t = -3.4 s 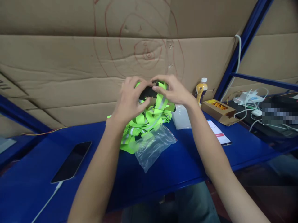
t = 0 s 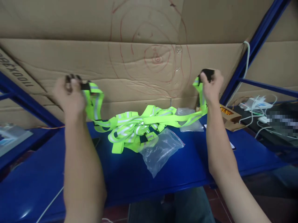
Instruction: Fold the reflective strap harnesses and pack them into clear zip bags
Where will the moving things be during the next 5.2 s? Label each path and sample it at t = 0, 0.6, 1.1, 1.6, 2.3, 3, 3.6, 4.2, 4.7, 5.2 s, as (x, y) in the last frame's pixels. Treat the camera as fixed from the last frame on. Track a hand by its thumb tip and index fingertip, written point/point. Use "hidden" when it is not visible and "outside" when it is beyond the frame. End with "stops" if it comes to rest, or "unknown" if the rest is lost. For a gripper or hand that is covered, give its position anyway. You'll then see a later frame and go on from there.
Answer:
neon green reflective strap harness: (154, 119) (158, 115) (159, 114) (159, 115) (152, 110) (151, 104) (153, 103) (151, 105) (149, 97) (147, 97)
left hand: (89, 73)/(87, 81) (145, 100)/(143, 97) (150, 100)/(147, 101) (153, 103)/(151, 104) (150, 90)/(148, 93) (144, 86)/(145, 96) (151, 99)/(149, 88) (146, 89)/(144, 86) (153, 96)/(150, 86) (146, 88)/(140, 81)
right hand: (202, 72)/(203, 74) (159, 97)/(157, 91) (158, 100)/(154, 94) (157, 104)/(155, 103) (153, 97)/(143, 87) (162, 89)/(152, 86) (161, 98)/(155, 87) (155, 94)/(146, 86) (160, 96)/(160, 97) (160, 96)/(149, 83)

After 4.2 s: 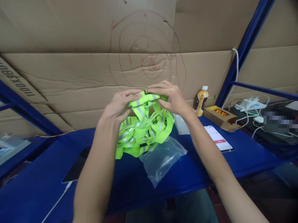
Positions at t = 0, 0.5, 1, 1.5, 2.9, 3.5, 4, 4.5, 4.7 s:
neon green reflective strap harness: (150, 110) (148, 102) (146, 102) (149, 102) (149, 102) (144, 104) (150, 101) (153, 96) (149, 98)
left hand: (144, 95)/(143, 92) (151, 101)/(148, 93) (144, 95)/(139, 88) (152, 102)/(148, 94) (154, 103)/(148, 95) (148, 100)/(146, 94) (155, 109)/(154, 94) (140, 82)/(153, 94) (144, 85)/(148, 92)
right hand: (153, 99)/(145, 93) (157, 101)/(158, 102) (158, 101)/(147, 89) (157, 102)/(153, 97) (152, 108)/(155, 100) (153, 106)/(143, 91) (152, 108)/(151, 97) (154, 98)/(153, 86) (151, 104)/(146, 89)

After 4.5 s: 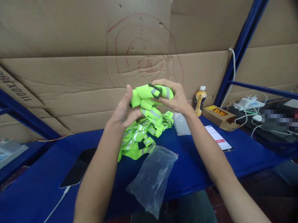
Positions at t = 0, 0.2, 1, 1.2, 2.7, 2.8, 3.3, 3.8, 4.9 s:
neon green reflective strap harness: (150, 98) (146, 101) (149, 98) (149, 98) (149, 98) (146, 98) (145, 103) (147, 100) (155, 129)
left hand: (136, 84)/(150, 96) (140, 87)/(145, 94) (153, 92)/(152, 88) (159, 96)/(152, 88) (147, 81)/(145, 91) (152, 85)/(147, 91) (147, 96)/(139, 107) (147, 92)/(145, 96) (154, 128)/(158, 125)
right hand: (151, 100)/(149, 88) (148, 106)/(142, 92) (146, 91)/(150, 96) (147, 89)/(151, 96) (152, 88)/(157, 98) (155, 85)/(155, 98) (147, 84)/(147, 97) (150, 90)/(149, 97) (159, 115)/(154, 118)

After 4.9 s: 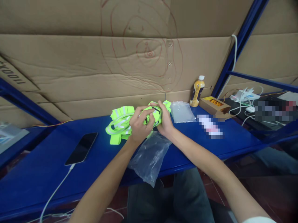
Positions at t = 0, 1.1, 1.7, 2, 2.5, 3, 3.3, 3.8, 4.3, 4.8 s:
neon green reflective strap harness: (153, 115) (152, 113) (170, 105) (171, 110) (168, 116) (162, 117) (161, 118) (159, 122) (158, 124) (157, 124)
clear zip bag: (150, 158) (150, 158) (153, 158) (147, 146) (144, 126) (141, 127) (141, 128) (142, 129) (144, 127) (148, 126)
left hand: (152, 113)/(156, 110) (153, 123)/(147, 95) (170, 135)/(152, 133) (161, 141)/(159, 122) (161, 127)/(160, 104) (163, 127)/(158, 106) (162, 124)/(153, 111) (161, 127)/(156, 119) (159, 127)/(156, 116) (161, 126)/(157, 114)
right hand: (156, 102)/(152, 105) (143, 114)/(151, 108) (165, 104)/(171, 99) (167, 108)/(171, 104) (162, 118)/(165, 108) (159, 122)/(160, 111) (156, 122)/(162, 110) (158, 123)/(156, 117) (158, 124)/(155, 119) (160, 127)/(156, 121)

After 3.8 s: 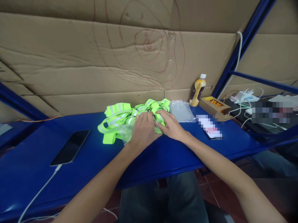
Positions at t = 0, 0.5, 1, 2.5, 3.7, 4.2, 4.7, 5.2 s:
neon green reflective strap harness: (157, 121) (156, 124) (155, 123) (151, 125) (152, 126) (152, 128) (153, 129) (154, 131)
clear zip bag: (139, 129) (140, 127) (145, 126) (150, 124) (151, 126) (152, 128) (153, 129) (154, 131)
left hand: (159, 126)/(154, 118) (157, 127)/(154, 114) (160, 125)/(155, 113) (147, 107)/(150, 104) (143, 107)/(148, 111) (145, 108)/(149, 113) (150, 110)/(151, 113) (156, 114)/(155, 114)
right hand: (156, 123)/(154, 116) (156, 124)/(153, 118) (158, 127)/(154, 120) (151, 117)/(155, 115) (162, 110)/(162, 113) (160, 112)/(161, 114) (159, 114)/(161, 115) (156, 116)/(159, 117)

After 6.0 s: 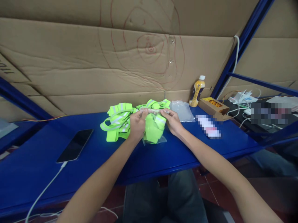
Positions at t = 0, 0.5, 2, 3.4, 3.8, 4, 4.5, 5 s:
neon green reflective strap harness: (154, 128) (168, 122) (171, 133) stops
clear zip bag: (154, 127) (170, 121) (172, 133) stops
neon green reflective strap harness: hidden (137, 119) (138, 119) (147, 77) (150, 76) (150, 71) (139, 66) (140, 62)
left hand: (149, 108)/(151, 113) (148, 110)/(149, 106) (147, 114)/(147, 111) (154, 92)/(145, 65) (157, 89)/(150, 57) (161, 92)/(145, 45) (135, 74)/(135, 65) (136, 74)/(134, 68)
right hand: (159, 112)/(160, 112) (163, 114)/(166, 110) (186, 105)/(189, 102) (152, 74)/(158, 69) (150, 73)/(159, 75) (150, 69)/(153, 67) (150, 74)/(151, 67) (147, 69)/(156, 68)

